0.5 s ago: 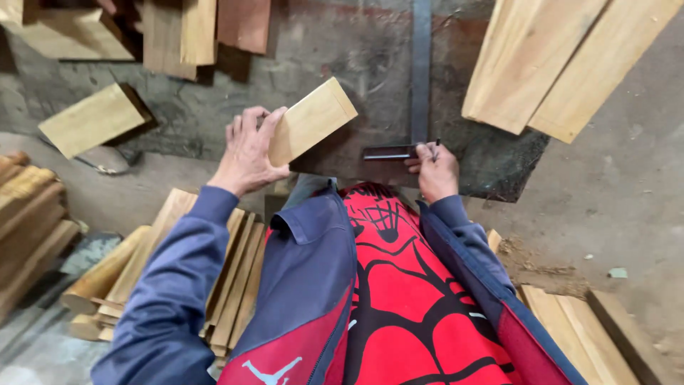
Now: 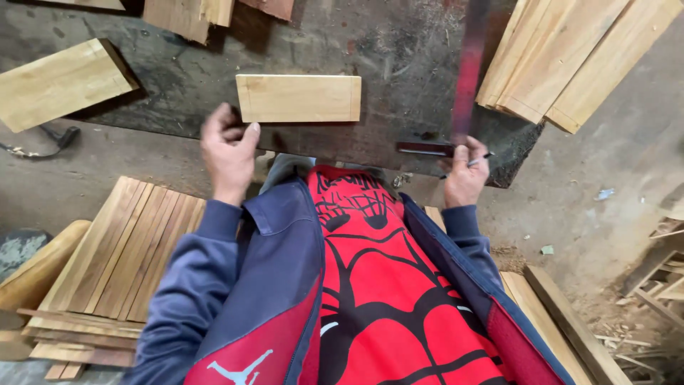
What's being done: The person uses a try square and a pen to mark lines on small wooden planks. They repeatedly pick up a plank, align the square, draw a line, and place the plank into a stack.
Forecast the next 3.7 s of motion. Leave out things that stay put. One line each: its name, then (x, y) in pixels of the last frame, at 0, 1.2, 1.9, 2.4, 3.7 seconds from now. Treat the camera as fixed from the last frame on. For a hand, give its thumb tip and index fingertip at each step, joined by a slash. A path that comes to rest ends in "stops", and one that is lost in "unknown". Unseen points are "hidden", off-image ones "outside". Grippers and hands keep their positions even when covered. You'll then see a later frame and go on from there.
small pale wooden plank: (299, 98) (299, 98) (299, 98) (299, 98) (650, 36)
metal try square with black handle: (465, 94) (335, 123) (333, 122) (334, 122) (413, 94)
pen: (480, 159) (418, 113) (415, 115) (412, 113) hidden
left hand: (255, 126)/(227, 106) (231, 131)/(230, 118) (234, 128)/(230, 116) (239, 130)/(235, 124) (671, 91)/(681, 9)
right hand: (464, 147)/(464, 139) (401, 113)/(390, 110) (400, 115)/(390, 112) (399, 114)/(390, 111) (456, 151)/(444, 155)

